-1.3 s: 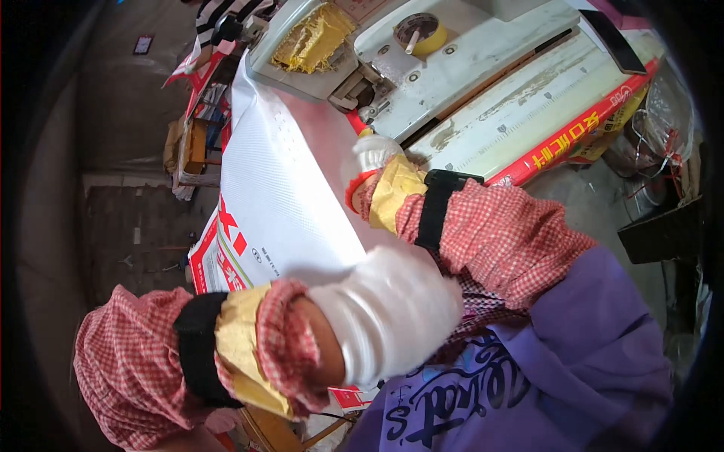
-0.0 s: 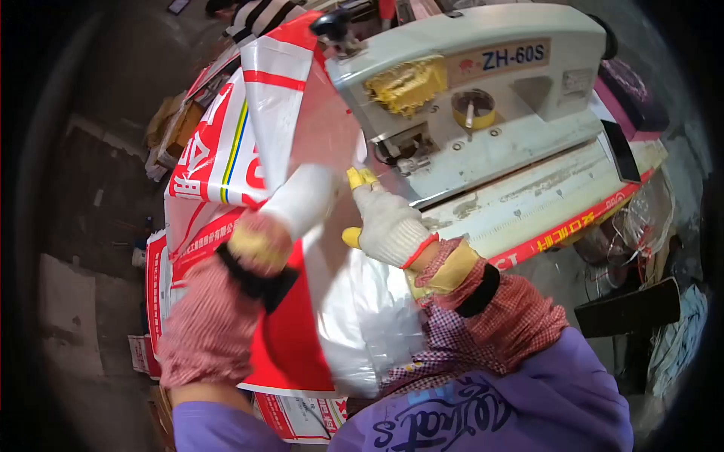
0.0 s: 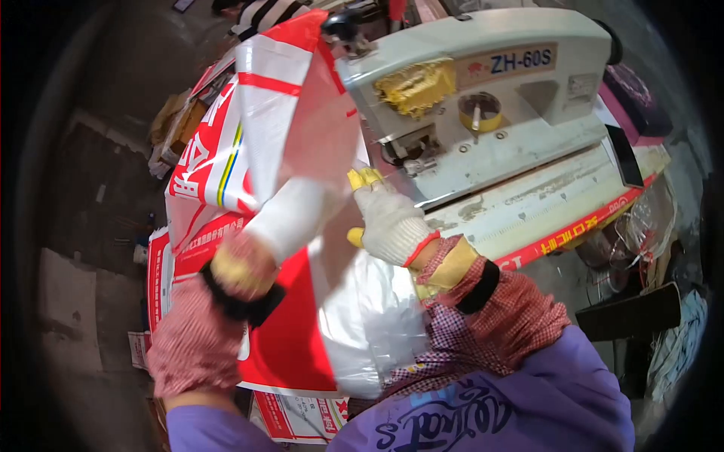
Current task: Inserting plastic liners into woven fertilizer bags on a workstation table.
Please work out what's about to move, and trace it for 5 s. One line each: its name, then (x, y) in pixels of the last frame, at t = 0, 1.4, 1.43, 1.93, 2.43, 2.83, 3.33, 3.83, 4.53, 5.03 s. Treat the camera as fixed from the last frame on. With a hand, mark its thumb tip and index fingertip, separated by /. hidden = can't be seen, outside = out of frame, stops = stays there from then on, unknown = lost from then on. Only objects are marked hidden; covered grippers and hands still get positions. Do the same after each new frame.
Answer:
red and white woven bag with liner: (255, 147) (226, 398) (231, 407) (322, 416) (311, 409) (328, 391) (270, 423) stops
red and white woven bag with liner: (283, 333) (283, 333) (283, 333) (283, 333) (283, 333) (283, 333) (283, 333) (283, 333) (230, 328) (219, 339)
left hand: (326, 212)/(326, 205) outside outside outside (410, 432)/(408, 433) (418, 434)/(414, 433) (305, 374)/(285, 368) (320, 327)/(312, 326) (282, 320)/(297, 318) (243, 331)/(243, 330)
right hand: (358, 219)/(362, 174) (264, 324)/(265, 326) (268, 342)/(270, 339) (339, 343)/(344, 342) (337, 379)/(336, 376) (368, 397)/(358, 393) (376, 406)/(359, 397) (373, 344)/(365, 336) (305, 325)/(315, 314) (317, 365)/(313, 353)

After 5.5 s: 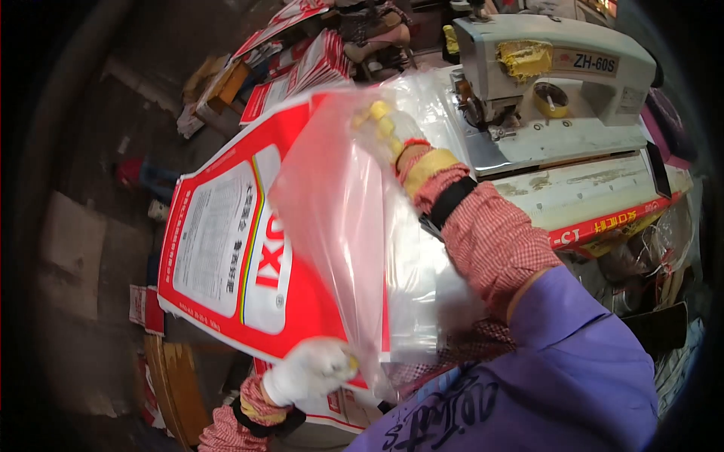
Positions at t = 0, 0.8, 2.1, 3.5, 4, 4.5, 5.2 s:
red and white woven bag with liner: (283, 232) (282, 246) (300, 222) (371, 264) (379, 262) (382, 254) (371, 125)
left hand: (346, 372)/(345, 371) (339, 347)/(342, 339) outside (432, 100)/(432, 97) (456, 109)/(453, 105) (435, 98)/(433, 95) (537, 222)/(557, 199)
right hand: (349, 137)/(342, 136) (324, 153)/(325, 144) (390, 332)/(368, 314) (526, 291)/(514, 279) (542, 292)/(543, 282) (524, 274)/(520, 257) (474, 156)/(470, 154)

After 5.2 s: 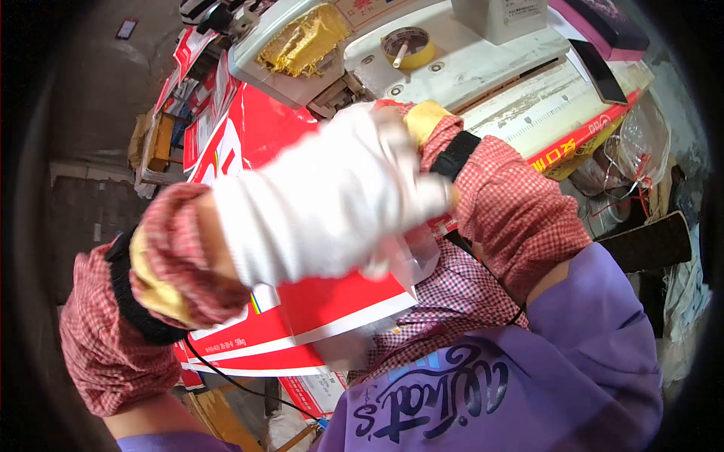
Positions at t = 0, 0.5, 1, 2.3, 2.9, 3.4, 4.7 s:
red and white woven bag with liner: (260, 153) (255, 216) (259, 214) (261, 211) (226, 191) (226, 171) (156, 200)
left hand: (373, 240)/(397, 201) (237, 358)/(223, 342) (381, 364)/(380, 363) (224, 260)/(213, 243) (286, 351)/(276, 324) (351, 287)/(358, 270) (175, 315)/(182, 304)
right hand: (340, 155)/(341, 150) (341, 163)/(344, 160) (365, 274)/(360, 255) (336, 191)/(345, 191) (336, 191)/(338, 183) (333, 185)/(336, 178) (286, 158)/(273, 148)

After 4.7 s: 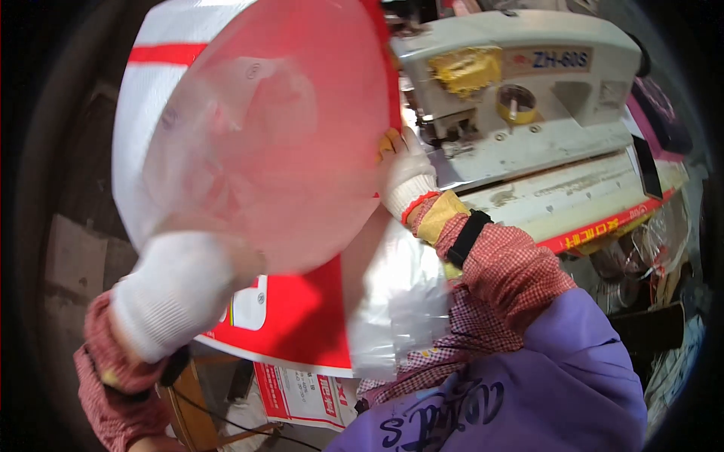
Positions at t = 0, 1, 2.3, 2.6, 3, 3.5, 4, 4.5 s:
red and white woven bag with liner: (249, 141) (278, 324) (324, 418) (325, 394) (318, 385) (314, 387) (334, 406) (334, 406)
red and white woven bag with liner: (294, 311) (294, 311) (294, 311) (294, 311) (294, 311) (294, 311) (294, 311) (266, 290)
left hand: (231, 270)/(245, 261) (297, 405)/(310, 394) (422, 429)/(422, 428) (404, 440)/(409, 440) (384, 432)/(387, 433) (342, 407)/(327, 405) (361, 332)/(353, 330) (337, 329)/(321, 316)
right hand: (384, 158)/(373, 144) (425, 166)/(396, 183) (311, 444)/(306, 443) (347, 336)/(345, 323) (339, 345)/(342, 333) (372, 393)/(364, 384) (420, 301)/(414, 309) (324, 313)/(334, 307)

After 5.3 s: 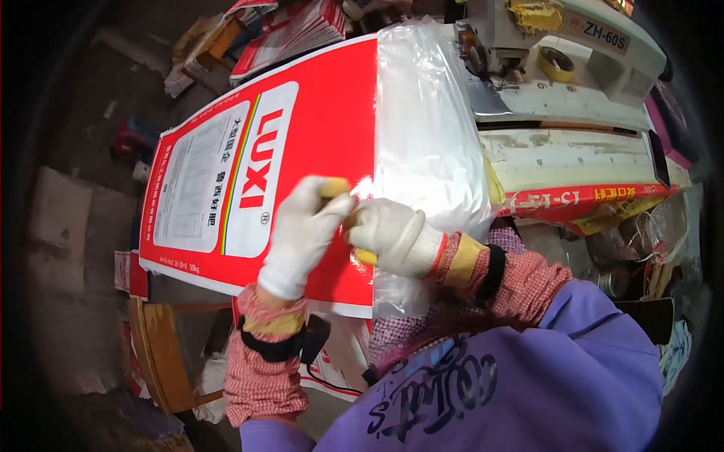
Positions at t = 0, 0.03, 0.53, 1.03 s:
left hand: (352, 196)/(342, 191) (372, 194)/(357, 187) (368, 175)/(364, 172) (403, 230)/(381, 197)
right hand: (365, 247)/(361, 238) (368, 250)/(362, 242) (421, 201)/(421, 180) (395, 144)/(389, 134)

